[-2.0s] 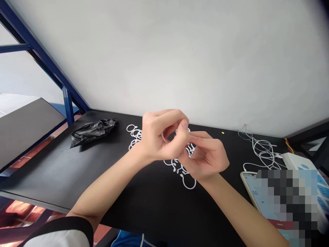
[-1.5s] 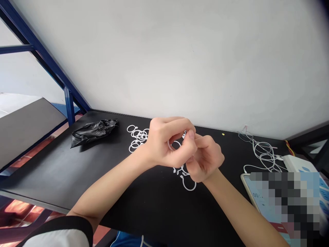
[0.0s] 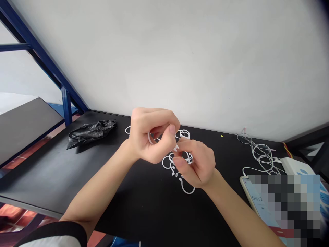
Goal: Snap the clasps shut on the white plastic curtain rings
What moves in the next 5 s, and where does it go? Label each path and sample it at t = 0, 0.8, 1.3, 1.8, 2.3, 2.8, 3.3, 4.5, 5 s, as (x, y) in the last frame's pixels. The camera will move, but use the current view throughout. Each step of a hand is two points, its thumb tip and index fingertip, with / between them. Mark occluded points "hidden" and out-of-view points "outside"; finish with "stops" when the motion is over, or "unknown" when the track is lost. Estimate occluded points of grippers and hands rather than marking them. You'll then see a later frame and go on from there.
white plastic curtain ring: (161, 136) (164, 136) (161, 133) (163, 133) (165, 133) (168, 135) (172, 139) (172, 132) hidden
left hand: (172, 130)/(171, 141) (170, 131)/(173, 140) (165, 126)/(170, 137) (168, 127)/(171, 138) (168, 126)/(171, 138) (168, 125)/(170, 137) (171, 129)/(172, 142) (174, 130)/(175, 135) (145, 133)/(148, 134)
right hand: (176, 159)/(176, 159) (176, 149)/(172, 145) (178, 146)/(175, 147) (179, 147)/(175, 147) (179, 144)/(176, 147) (178, 146)/(176, 151) (177, 149)/(178, 159) (176, 150)/(175, 160) (175, 144)/(176, 145)

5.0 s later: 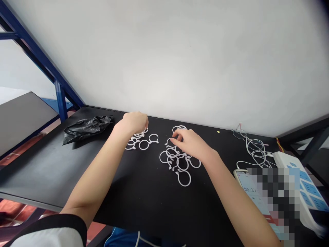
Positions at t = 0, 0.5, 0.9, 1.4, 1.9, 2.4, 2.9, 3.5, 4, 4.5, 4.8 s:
white plastic curtain ring: hidden (181, 129) (182, 130) (182, 131) (183, 129) (183, 130) (186, 130) (181, 127) (180, 128) (182, 134) (183, 137)
left hand: (142, 129)/(146, 130) (142, 137)/(147, 135) (142, 134)/(147, 131) (148, 133)/(152, 125) (162, 136)/(161, 129) (163, 136)/(162, 128) (167, 132)/(168, 126) (186, 133)/(184, 124) (184, 136)/(182, 131) (189, 139)/(187, 135) (192, 142)/(187, 135)
right hand: (172, 139)/(173, 140) (177, 135)/(173, 136) (183, 132)/(177, 131) (182, 136)/(179, 134) (181, 137)/(178, 134) (185, 134)/(183, 131) (185, 134)/(183, 130) (184, 125)/(185, 123) (186, 134)/(188, 127) (193, 137)/(195, 135) (197, 139)/(200, 139)

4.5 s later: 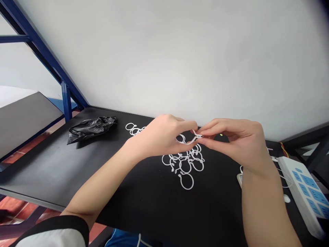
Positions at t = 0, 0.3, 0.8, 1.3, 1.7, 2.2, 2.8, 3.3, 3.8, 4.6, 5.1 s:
white plastic curtain ring: (188, 137) (190, 140) (190, 141) (188, 143) (188, 144) (187, 144) (187, 144) (187, 145) (186, 145) (180, 138) hidden
left hand: (194, 142)/(192, 138) (198, 145)/(194, 138) (191, 142)/(198, 138) (184, 144)/(187, 144) (181, 145)/(183, 146) (181, 146)/(178, 147) (182, 147)/(178, 147) (182, 148)/(178, 149) (183, 147)/(177, 148) (179, 141)/(170, 142) (154, 138)/(153, 136)
right hand: (200, 140)/(202, 139) (204, 143)/(208, 143) (210, 144)/(211, 144) (210, 142)/(208, 149) (210, 143)/(207, 152) (210, 145)/(204, 155) (211, 145)/(207, 157) (211, 143)/(205, 157) (212, 147)/(204, 156) (201, 139)/(199, 146) (186, 136)/(184, 137)

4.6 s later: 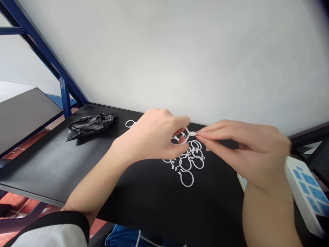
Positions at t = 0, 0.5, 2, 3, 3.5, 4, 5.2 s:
white plastic curtain ring: hidden hidden (191, 124) (204, 123) (210, 121) (218, 123) (217, 127)
white plastic curtain ring: hidden hidden (186, 139) (197, 141) hidden hidden hidden
left hand: (180, 138)/(171, 139) (154, 135)/(154, 134) (179, 133)/(180, 123) (200, 143)/(184, 152) (179, 153)/(174, 158) (193, 114)/(192, 120) (216, 146)/(209, 158)
right hand: (204, 136)/(202, 143) (187, 133)/(184, 134) (190, 120)/(191, 122) (205, 115)/(207, 119) (212, 114)/(212, 119) (210, 116)/(214, 119) (215, 115)/(220, 121)

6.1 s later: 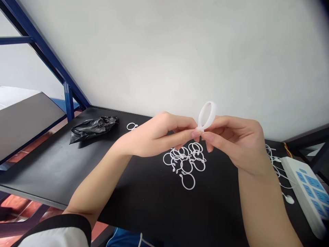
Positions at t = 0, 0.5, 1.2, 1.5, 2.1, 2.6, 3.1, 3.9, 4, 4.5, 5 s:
white plastic curtain ring: (207, 116) (210, 123) (214, 126) (214, 127) (214, 129) (204, 126) (200, 129) (192, 134) (192, 134) (172, 130) (139, 136)
left hand: (201, 135)/(195, 147) (202, 141)/(193, 147) (201, 140)/(195, 146) (202, 141)/(195, 149) (199, 143)/(185, 153) (200, 143)/(196, 154) (209, 162)/(193, 136) (198, 151)/(197, 129) (198, 151)/(197, 128) (178, 135)/(177, 105) (104, 84)/(113, 88)
right hand: (201, 136)/(202, 134) (200, 143)/(203, 139) (201, 141)/(204, 140) (203, 140)/(205, 141) (202, 143)/(208, 146) (201, 140)/(200, 141) (198, 149)/(201, 145) (202, 144)/(206, 142) (202, 144)/(207, 142) (181, 140)/(184, 137) (142, 138)/(144, 141)

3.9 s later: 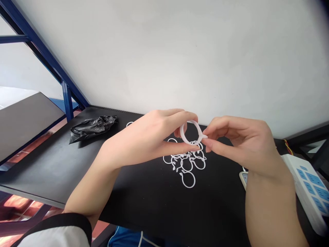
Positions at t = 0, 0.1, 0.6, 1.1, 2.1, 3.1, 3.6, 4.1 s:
white plastic curtain ring: (191, 132) (191, 133) (172, 128) (138, 136) hidden hidden hidden hidden
white plastic curtain ring: hidden hidden hidden hidden (171, 142) (220, 148) (211, 154) (191, 146)
left hand: (198, 149)/(197, 127) (198, 149)/(197, 126) (177, 133)/(176, 103) (99, 81)/(109, 85) (172, 111)/(170, 113) (228, 145)/(229, 130) (215, 152)/(210, 146) (191, 144)/(187, 144)
right hand: (202, 143)/(206, 141) (201, 143)/(206, 141) (181, 138)/(184, 135) (141, 137)/(143, 140) (175, 139)/(174, 141) unknown

